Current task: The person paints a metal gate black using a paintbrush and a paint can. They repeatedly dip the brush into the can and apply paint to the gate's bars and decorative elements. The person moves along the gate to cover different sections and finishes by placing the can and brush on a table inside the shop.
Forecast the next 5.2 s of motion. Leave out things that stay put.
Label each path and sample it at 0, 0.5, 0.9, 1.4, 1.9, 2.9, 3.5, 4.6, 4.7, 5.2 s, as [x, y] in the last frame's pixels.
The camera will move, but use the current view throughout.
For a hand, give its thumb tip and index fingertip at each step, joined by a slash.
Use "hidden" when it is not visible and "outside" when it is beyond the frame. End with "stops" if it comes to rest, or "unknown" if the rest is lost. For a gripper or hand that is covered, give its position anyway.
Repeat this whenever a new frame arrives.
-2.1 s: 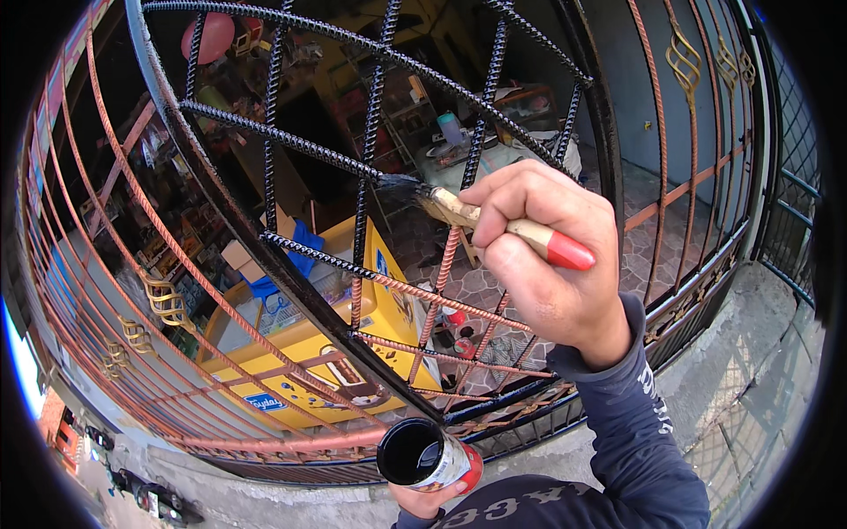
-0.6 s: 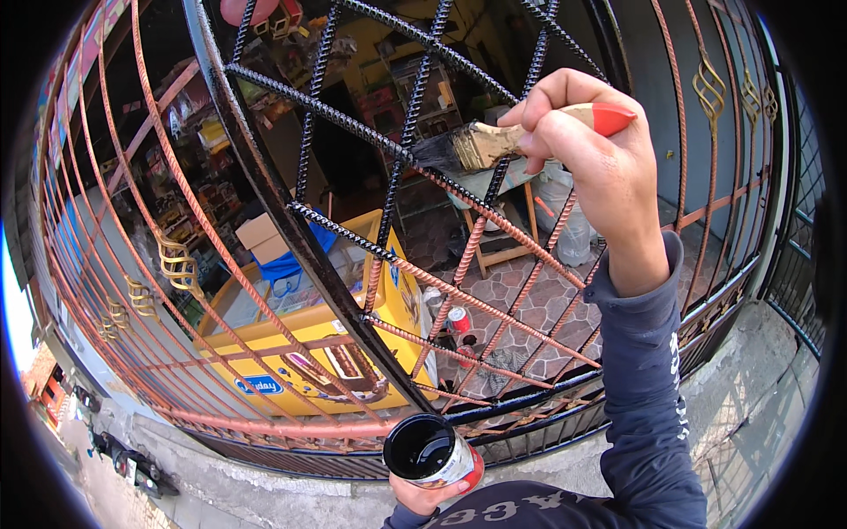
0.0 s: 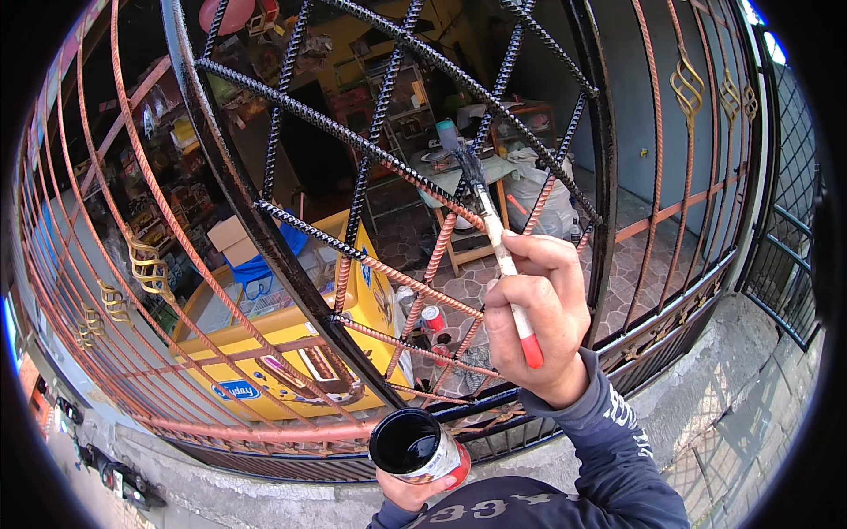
wooden paintbrush with red tip: [500, 249] [451, 299] [502, 237] [492, 238] [466, 228] [450, 209] [440, 193] [398, 270] [396, 264] [376, 273]
red and white can of black paint: [417, 448] [413, 449] [410, 451] [414, 439] [414, 434] [390, 437] [380, 443] [370, 443] [371, 446] [364, 446]
left hand: [456, 476]/[415, 429] [455, 479]/[412, 428] [452, 480]/[409, 428] [445, 481]/[418, 415] [429, 487]/[421, 410] [398, 485]/[402, 419] [384, 486]/[391, 427] [378, 487]/[385, 429] [378, 489]/[384, 431] [371, 489]/[376, 430]
right hand: [470, 312]/[477, 298] [463, 346]/[460, 338] [528, 273]/[520, 268] [528, 237]/[518, 230] [499, 241]/[487, 237] [479, 232]/[465, 236] [456, 221]/[447, 223] [389, 295]/[376, 296] [395, 292]/[380, 288] [374, 293]/[364, 288]

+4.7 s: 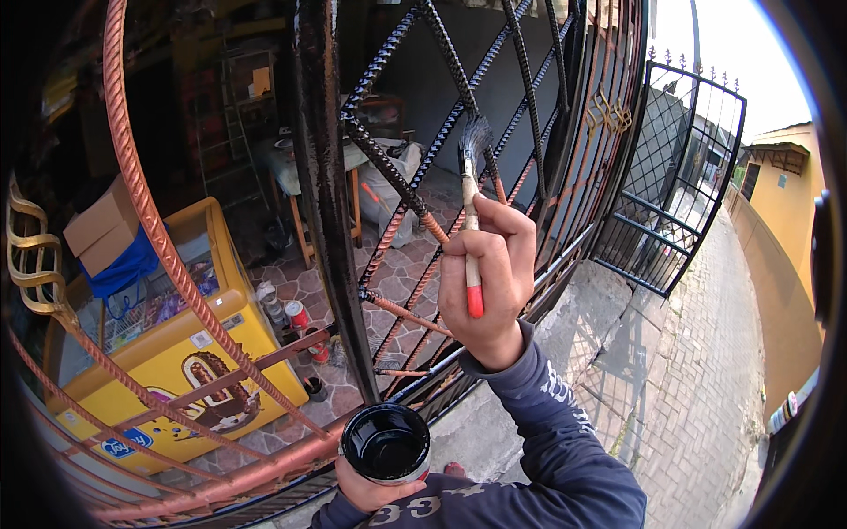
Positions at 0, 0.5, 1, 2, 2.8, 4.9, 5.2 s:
wooden paintbrush with red tip: [471, 216] [472, 222] [491, 226] [518, 248] [515, 426] [545, 513] [567, 523]
red and white can of black paint: [385, 446] [378, 450] [375, 448] [373, 451] [409, 443] [501, 511] [542, 517]
left hand: [422, 483]/[390, 423] [417, 487]/[378, 428] [413, 486]/[379, 424] [411, 490]/[378, 430] [449, 480]/[413, 424] outside/[502, 492] outside/[533, 498]
right hand: [457, 247]/[458, 241] [455, 246]/[462, 238] [473, 248]/[480, 243] [487, 274]/[497, 269] [541, 431]/[537, 428] [562, 509]/[552, 509] [588, 521]/[581, 521]

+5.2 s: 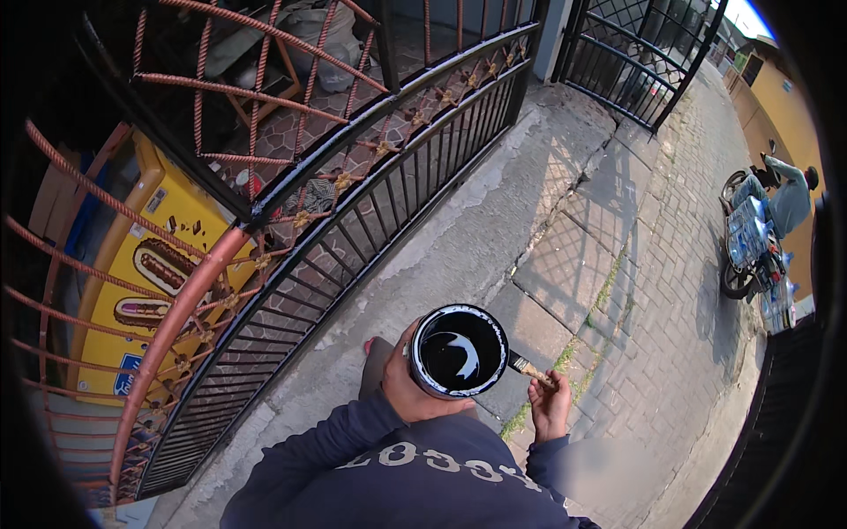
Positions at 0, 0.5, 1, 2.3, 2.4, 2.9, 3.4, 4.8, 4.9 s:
wooden paintbrush with red tip: [532, 372] [563, 343] [563, 277] [609, 206] [620, 199] [652, 151] [631, 104] outside outside
red and white can of black paint: [457, 353] [487, 319] [523, 208] [580, 209] [584, 194] [605, 95] [598, 27] outside outside
left hand: [466, 405]/[439, 320] [503, 366]/[451, 289] [550, 246]/[491, 196] [601, 242]/[547, 198] [604, 228]/[561, 185] [621, 118]/[598, 96] [609, 40]/[583, 22] outside outside
right hand: [559, 373]/[550, 371] [589, 336]/[579, 336] [585, 265]/[577, 268] [624, 194]/[617, 197] [635, 190]/[628, 194] [663, 146]/[659, 149] [643, 98]/[639, 103] outside outside

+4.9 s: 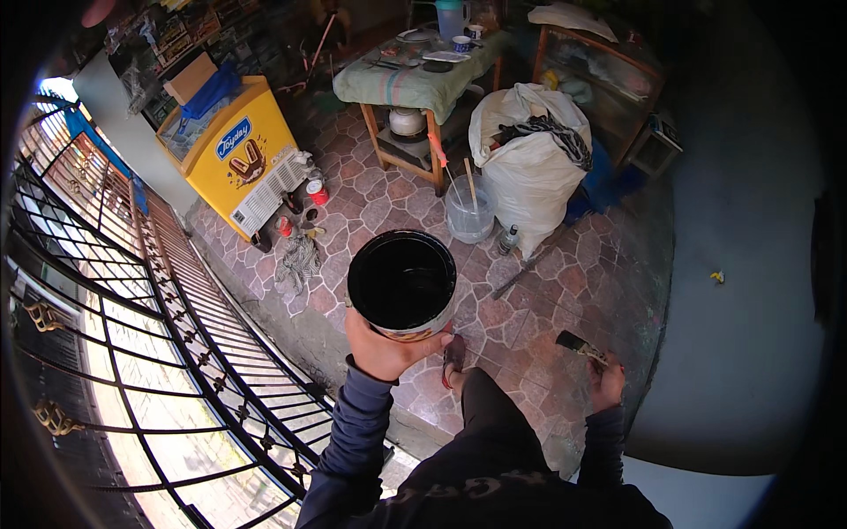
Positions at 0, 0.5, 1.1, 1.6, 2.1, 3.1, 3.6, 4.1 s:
wooden paintbrush with red tip: [589, 352] [484, 139] [470, 89] [443, 57] [425, 52] [444, 49] [444, 49] hidden
red and white can of black paint: [401, 286] [332, 126] [382, 44] [422, 46] [419, 48] [413, 43] stops
left hand: [447, 344]/[406, 276] [362, 157]/[334, 142] [388, 64]/[380, 52] [423, 63]/[422, 52] [418, 65]/[421, 53] [270, 68]/[272, 69] [296, 60]/[302, 60] [342, 52]/[342, 57]
right hand: [609, 353]/[603, 352] [502, 131]/[500, 132] [459, 87]/[464, 88] [431, 52]/[435, 56] [418, 46]/[424, 49] [353, 32]/[354, 34] [340, 44]/[345, 45] [348, 29]/[353, 29]

